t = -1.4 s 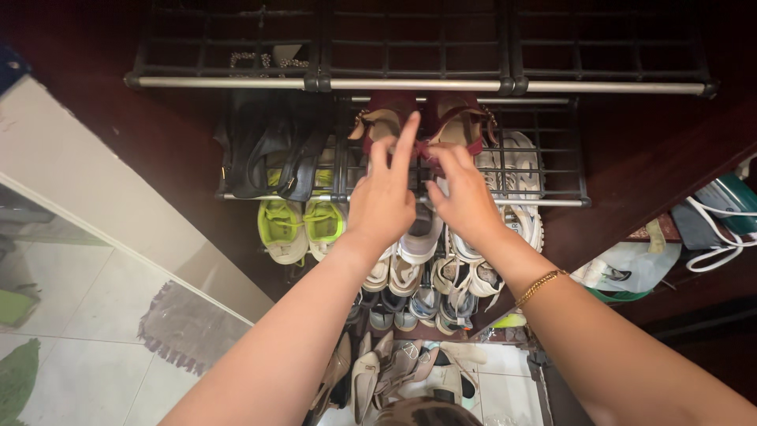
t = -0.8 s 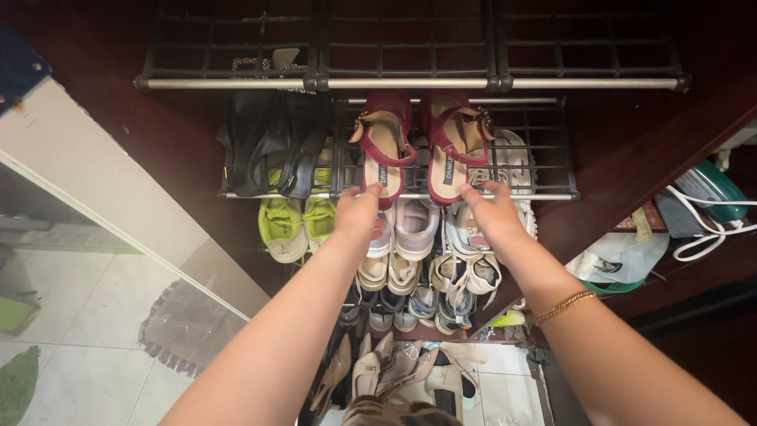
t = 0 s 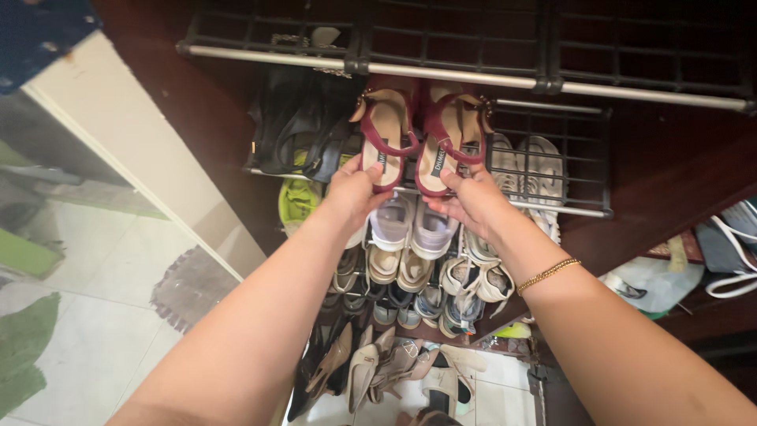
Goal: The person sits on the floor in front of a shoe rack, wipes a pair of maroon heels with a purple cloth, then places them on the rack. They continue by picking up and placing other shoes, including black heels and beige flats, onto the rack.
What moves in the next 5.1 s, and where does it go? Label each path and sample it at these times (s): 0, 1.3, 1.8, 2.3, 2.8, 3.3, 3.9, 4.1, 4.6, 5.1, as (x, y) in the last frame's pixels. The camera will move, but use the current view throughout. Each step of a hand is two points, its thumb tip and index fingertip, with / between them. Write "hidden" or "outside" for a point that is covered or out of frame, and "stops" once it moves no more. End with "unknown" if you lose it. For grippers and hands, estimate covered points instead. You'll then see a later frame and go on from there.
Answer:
maroon block-heel sandal: (386, 133) (394, 128) (404, 123) (404, 123) hidden hidden hidden hidden hidden hidden
left hand: (378, 166)/(379, 156) (378, 179)/(358, 164) (341, 344)/(350, 341) (312, 408)/(319, 400) outside outside outside outside outside outside
right hand: (443, 173)/(446, 159) (437, 172)/(449, 162) (445, 401)/(448, 399) outside outside outside outside outside outside outside

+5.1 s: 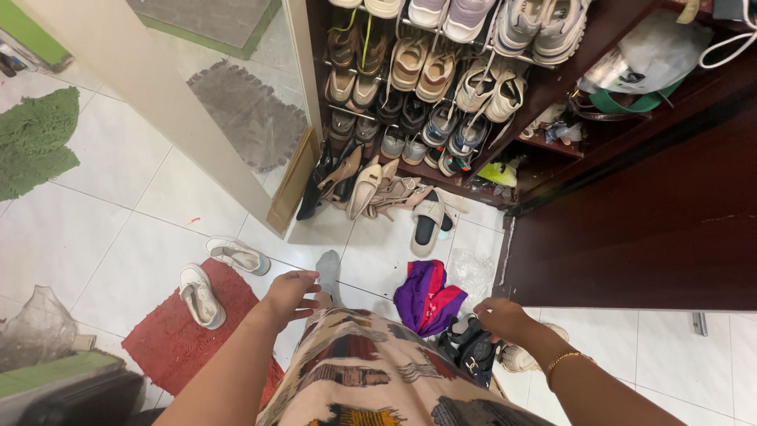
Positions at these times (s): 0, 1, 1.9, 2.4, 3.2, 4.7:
pale pink slingback with rhinestone buckle: (394, 191) (394, 191) (394, 191) (394, 191) (411, 197) outside
pale pink slingback with rhinestone buckle: (413, 196) (413, 196) (413, 196) (413, 196) (423, 204) outside
left hand: (312, 277)/(317, 276) (325, 273)/(328, 267) (349, 194)/(350, 184) (375, 218)/(378, 209) (380, 201)/(385, 194) outside
right hand: (481, 313)/(475, 312) (483, 327)/(476, 325) (421, 229)/(429, 226) (398, 207)/(400, 222) (397, 224)/(400, 217) outside

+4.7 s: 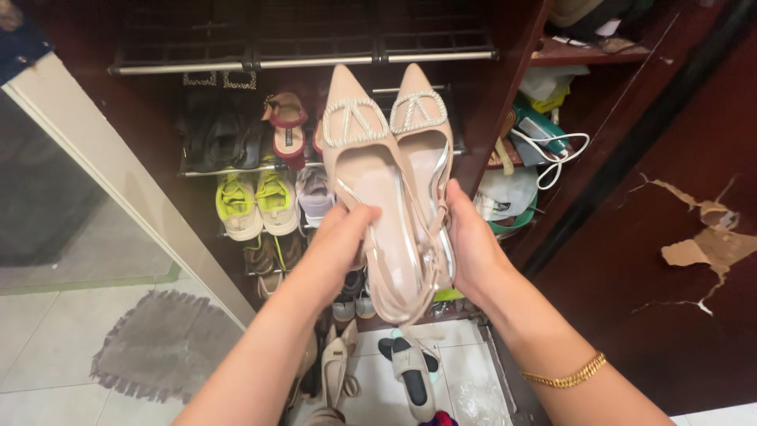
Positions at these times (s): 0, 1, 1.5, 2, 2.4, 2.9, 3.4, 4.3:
pale pink slingback with rhinestone buckle: (373, 195) (290, 130) (355, 150) (394, 136) (386, 146) (416, 219) (407, 216) (380, 92)
pale pink slingback with rhinestone buckle: (426, 166) (501, 144) (449, 133) (341, 165) (349, 181) (398, 205) (432, 193) (255, 103)
left hand: (373, 210)/(380, 198) (299, 135)/(332, 123) (317, 115)/(378, 141) (325, 147)/(368, 152) (333, 150)/(387, 155) (379, 178)/(404, 201) (412, 155)/(406, 181) (246, 122)/(264, 117)
right hand: (450, 184)/(410, 185) (490, 169)/(480, 156) (446, 135)/(415, 138) (350, 164)/(341, 171) (400, 154)/(428, 134) (407, 202)/(384, 219) (436, 174)/(396, 175) (378, 133)/(380, 78)

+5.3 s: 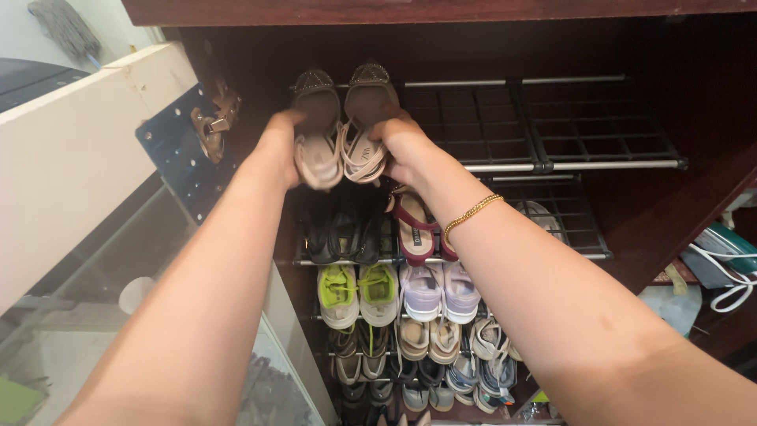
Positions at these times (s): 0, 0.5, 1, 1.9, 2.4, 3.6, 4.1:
pale pink slingback with rhinestone buckle: (368, 124) (372, 121) (370, 127) (373, 127) (365, 114) (351, 94) (348, 96)
pale pink slingback with rhinestone buckle: (317, 128) (316, 132) (315, 130) (312, 132) (303, 116) (299, 96) (294, 99)
left hand: (304, 112)/(325, 123) (309, 158)/(293, 139) (325, 188)/(273, 172) (317, 182)/(319, 180) (295, 142)/(305, 149) (287, 109)/(297, 126) (313, 140)/(314, 150)
right hand: (372, 135)/(383, 104) (372, 142)/(387, 104) (365, 159)/(388, 120) (368, 189)/(370, 180) (377, 138)/(366, 148) (365, 105)/(356, 120) (382, 142)/(376, 149)

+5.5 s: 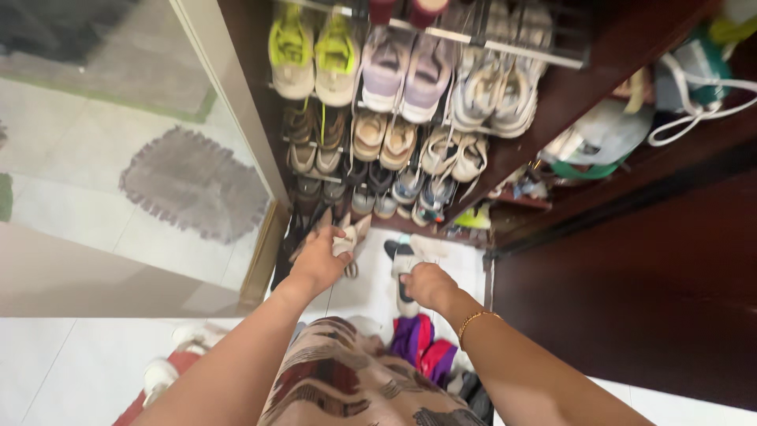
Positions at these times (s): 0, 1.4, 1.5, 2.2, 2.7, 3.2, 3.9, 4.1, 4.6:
glossy nude heel with gold buckles: (317, 228) (317, 228) (313, 240) (327, 250) (366, 297) (354, 287) (357, 328) (386, 342) (434, 365)
left hand: (348, 251)/(341, 239) (301, 276)/(295, 249) (300, 272)/(295, 243) (330, 268)/(328, 254) (372, 351)/(374, 350) (361, 300)/(327, 271) (358, 293)/(330, 242) (392, 259)/(346, 226) (433, 247)/(395, 213)
right hand: (406, 281)/(413, 288) (376, 300)/(376, 298) (371, 300)/(371, 298) (348, 295)/(346, 300) (365, 333)/(362, 339) (367, 314)/(370, 334) (378, 322)/(383, 322) (400, 325)/(401, 329) (430, 336)/(431, 346)

